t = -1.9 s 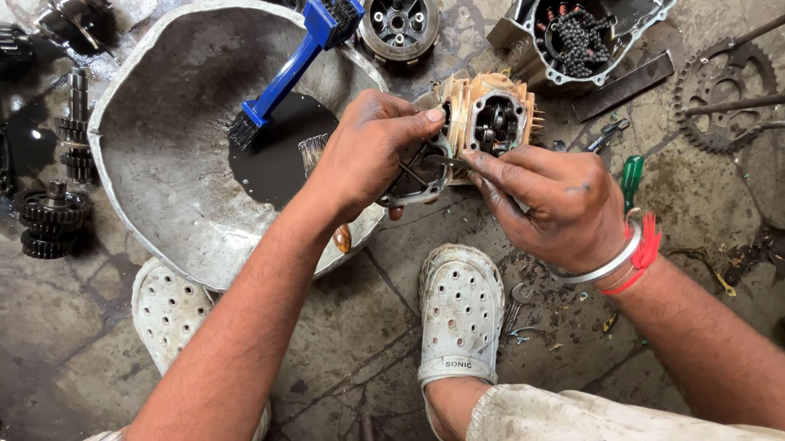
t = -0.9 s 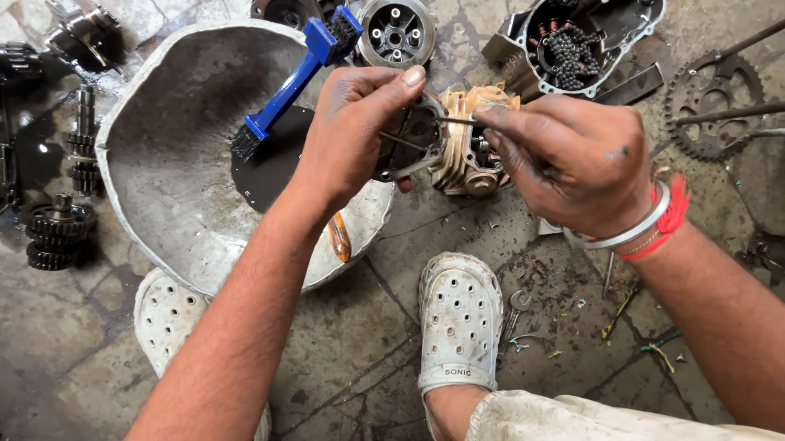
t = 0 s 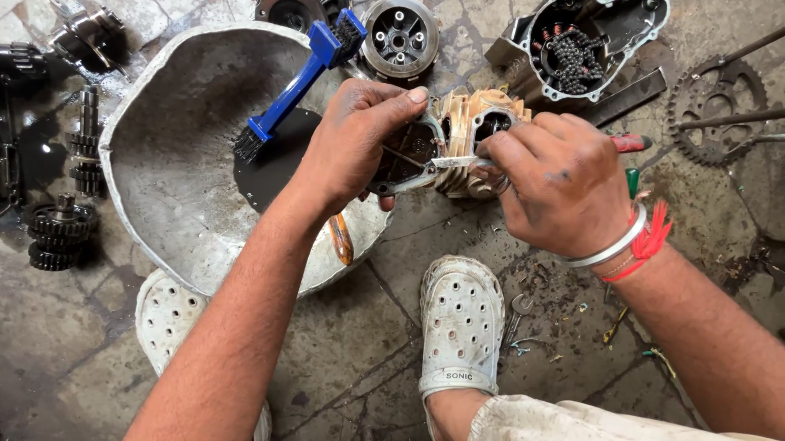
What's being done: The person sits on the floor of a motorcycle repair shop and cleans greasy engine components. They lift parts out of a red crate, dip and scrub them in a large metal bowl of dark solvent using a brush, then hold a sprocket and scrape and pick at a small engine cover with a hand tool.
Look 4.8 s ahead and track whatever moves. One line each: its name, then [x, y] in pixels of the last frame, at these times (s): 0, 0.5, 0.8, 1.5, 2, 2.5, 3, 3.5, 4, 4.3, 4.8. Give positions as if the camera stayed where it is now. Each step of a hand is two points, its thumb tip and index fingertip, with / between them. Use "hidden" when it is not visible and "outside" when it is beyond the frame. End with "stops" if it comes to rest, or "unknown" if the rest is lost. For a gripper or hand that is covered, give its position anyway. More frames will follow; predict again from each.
small metal engine cover: [407, 153] [413, 157] [417, 163] [397, 143] [419, 155] [426, 186] [432, 197] [436, 176] [462, 221] [404, 139] [423, 145]
red utility knife: [552, 152] [548, 162] [552, 160] [582, 142] [538, 168] [555, 164] [555, 162] [546, 165] [579, 150] [643, 102] [522, 245]
left hand: [422, 90]/[430, 132] [430, 92]/[436, 132] [440, 108]/[439, 138] [417, 73]/[418, 131] [433, 77]/[430, 141] [468, 115]/[410, 173] [479, 129]/[417, 178] [450, 89]/[430, 168] [466, 111]/[458, 181] [383, 55]/[415, 116] [392, 96]/[428, 61]
right hand: [502, 169]/[497, 154] [511, 171]/[510, 164] [507, 179]/[509, 173] [547, 152]/[541, 157] [512, 179]/[504, 167] [505, 190]/[505, 182] [504, 196]/[504, 189] [517, 182]/[507, 163] [551, 148]/[541, 150] [654, 84]/[630, 106] [518, 242]/[524, 242]

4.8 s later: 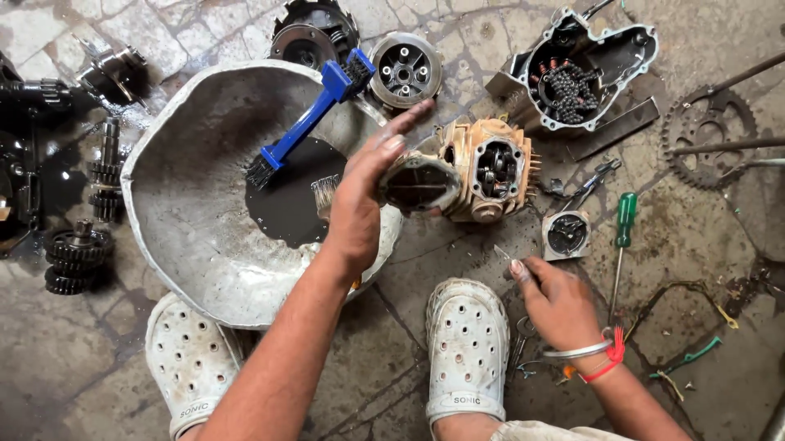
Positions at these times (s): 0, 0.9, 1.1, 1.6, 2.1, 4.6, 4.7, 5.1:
small metal engine cover: [420, 184] [382, 168] [403, 157] [442, 151] [487, 231] [448, 29] [446, 34] [438, 58]
red utility knife: [521, 269] [596, 284] stops
steel open-end wrench: [519, 345] [519, 345] [519, 345] [530, 343] [534, 341] hidden hidden hidden
stand made of welded sprockets and rods: [742, 135] [742, 135] [742, 135] [742, 135] [742, 135] hidden hidden [466, 344]
left hand: [388, 142]/[421, 106] [351, 126]/[397, 126] [364, 128]/[410, 123] [398, 119]/[448, 112] [465, 195]/[492, 201] outside/[451, 4] outside/[457, 4] outside/[460, 21]
right hand: [517, 267]/[523, 266] [579, 259]/[584, 243] [640, 255]/[653, 249] [524, 335]/[549, 338] [518, 343]/[547, 354] unknown

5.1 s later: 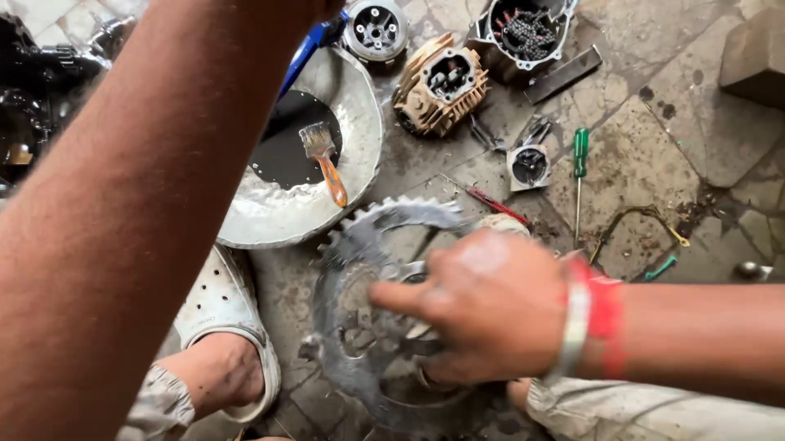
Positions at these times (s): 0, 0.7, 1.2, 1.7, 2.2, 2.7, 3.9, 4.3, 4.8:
small metal engine cover: [370, 42] [342, 92] [380, 197] [485, 271] [483, 275] [482, 278] [505, 290] [505, 283] [510, 284]
steel open-end wrench: hidden hidden [732, 274] outside [575, 373] [538, 362] [554, 354] [601, 359] [602, 348]
stand made of welded sprockets and rods: [405, 312] [418, 286] [483, 341] stops
left hand: outside/[396, 10] [388, 59]/[364, 69] [426, 178]/[418, 137] [498, 261]/[492, 235] [460, 336]/[478, 226] [461, 336]/[515, 232] [459, 332]/[543, 255] [462, 332]/[546, 256] [462, 334]/[554, 257]
right hand: [435, 362]/[376, 289] [499, 245]/[458, 217] [705, 313]/[661, 275] outside/[587, 420] [571, 400]/[561, 361] [542, 376]/[547, 348] [560, 370]/[567, 345] [581, 375]/[583, 357] [589, 372]/[568, 372]

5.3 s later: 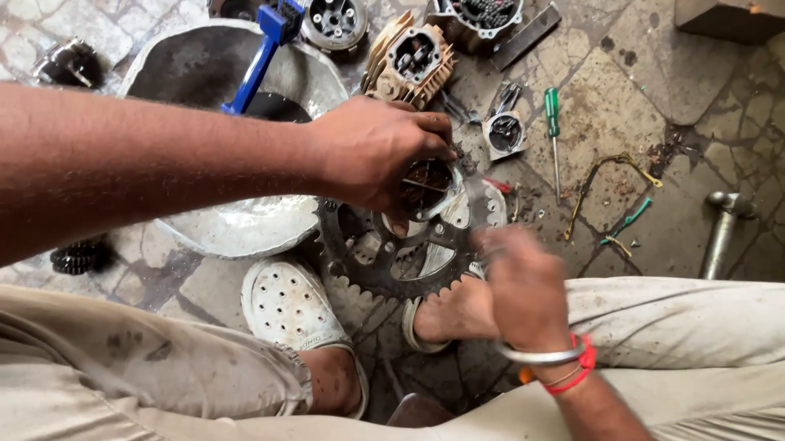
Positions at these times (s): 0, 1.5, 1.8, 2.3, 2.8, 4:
steel open-end wrench: [481, 230] [472, 230] [512, 220] [486, 235] [470, 233] [481, 230]
left hand: [395, 238]/[453, 154] [390, 239]/[450, 155] [396, 234]/[447, 156] [392, 233]/[453, 148] [397, 234]/[451, 146] [406, 224]/[454, 147]
right hand: [511, 233]/[498, 250] [476, 246]/[481, 267] [489, 247]/[476, 242] [494, 239]/[487, 250] [487, 240]/[482, 239] [495, 234]/[486, 244]

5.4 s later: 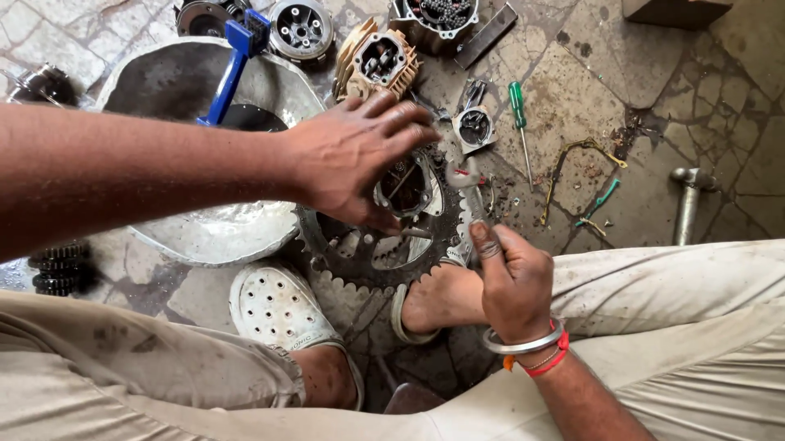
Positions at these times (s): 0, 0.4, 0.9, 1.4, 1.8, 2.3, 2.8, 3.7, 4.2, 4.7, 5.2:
small metal engine cover: [404, 185] [406, 180] [398, 187] [387, 191] [389, 200] stops
steel open-end wrench: [475, 211] [498, 211] [493, 222] [472, 215] [467, 218] [463, 218] [462, 216] [461, 230] [490, 209] [449, 247] [433, 252]
left hand: [395, 238]/[437, 128] [387, 230]/[435, 157] [383, 235]/[429, 160] [385, 232]/[394, 137] [393, 239]/[388, 152] [403, 248]/[379, 170] [390, 250]/[403, 153] [376, 246]/[390, 182] stops
right hand: [480, 224]/[492, 259] [488, 234]/[483, 254] [475, 243]/[476, 253] [482, 228]/[491, 260] [476, 230]/[480, 258] [473, 229]/[483, 259] [472, 228]/[483, 258] [470, 246]/[466, 254] [473, 243]/[466, 249] [464, 244]/[463, 262] [458, 255]/[454, 265]

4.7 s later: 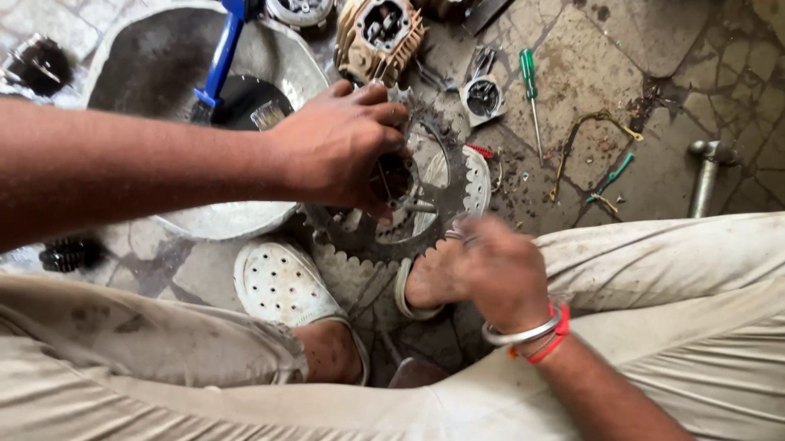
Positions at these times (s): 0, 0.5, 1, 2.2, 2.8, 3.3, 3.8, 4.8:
small metal engine cover: [390, 181] [393, 185] [383, 190] [379, 185] hidden hidden [256, 156] [338, 196]
steel open-end wrench: [454, 230] [437, 235] [437, 232] [450, 121] stops
left hand: [380, 226]/[398, 159] [380, 230]/[397, 160] [376, 230]/[392, 158] [369, 228]/[406, 135] unknown
right hand: [470, 227]/[468, 246] [463, 238]/[459, 249] [462, 253]/[459, 248] [549, 63]/[570, 54] outside [659, 303]/[667, 304] [618, 271]/[627, 270] [556, 214]/[564, 213]

